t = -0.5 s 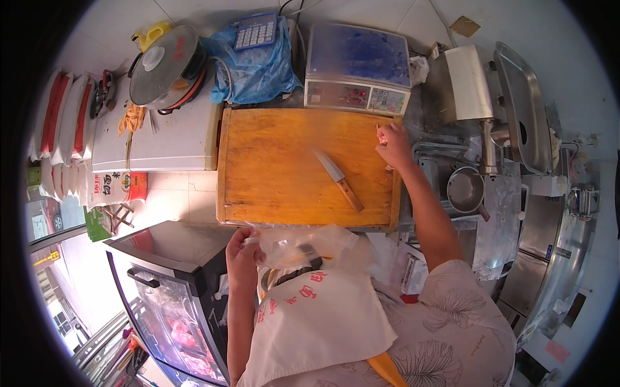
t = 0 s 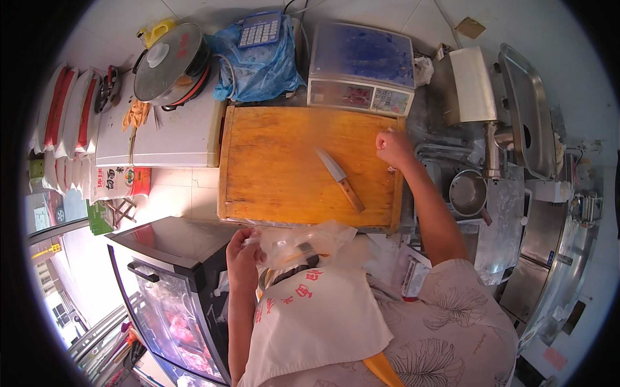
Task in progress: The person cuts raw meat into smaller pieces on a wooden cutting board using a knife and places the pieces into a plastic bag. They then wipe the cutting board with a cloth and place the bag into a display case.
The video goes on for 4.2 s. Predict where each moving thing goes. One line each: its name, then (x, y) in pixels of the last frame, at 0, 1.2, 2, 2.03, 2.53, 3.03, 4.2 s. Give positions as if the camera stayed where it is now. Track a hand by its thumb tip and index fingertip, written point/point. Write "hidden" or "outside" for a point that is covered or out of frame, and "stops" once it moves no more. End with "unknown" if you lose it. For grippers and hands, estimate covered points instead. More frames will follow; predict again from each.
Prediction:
clear plastic bag: (305, 246) (315, 248) (312, 245) (311, 247) (298, 216) (296, 216) (301, 217)
handful of raw meat pieces: (382, 141) (391, 143) (407, 142) (405, 142) (309, 205) (312, 198) (315, 199)
left hand: (256, 233)/(258, 233) (264, 236)/(265, 234) (263, 225)/(264, 223) (263, 223)/(264, 220) (280, 187)/(281, 192) (280, 204)/(272, 198) (280, 203)/(278, 200)
right hand: (380, 149)/(383, 144) (391, 134)/(394, 137) (410, 134)/(407, 133) (410, 135)/(406, 134) (314, 207)/(302, 200) (328, 199)/(317, 190) (324, 200)/(317, 192)

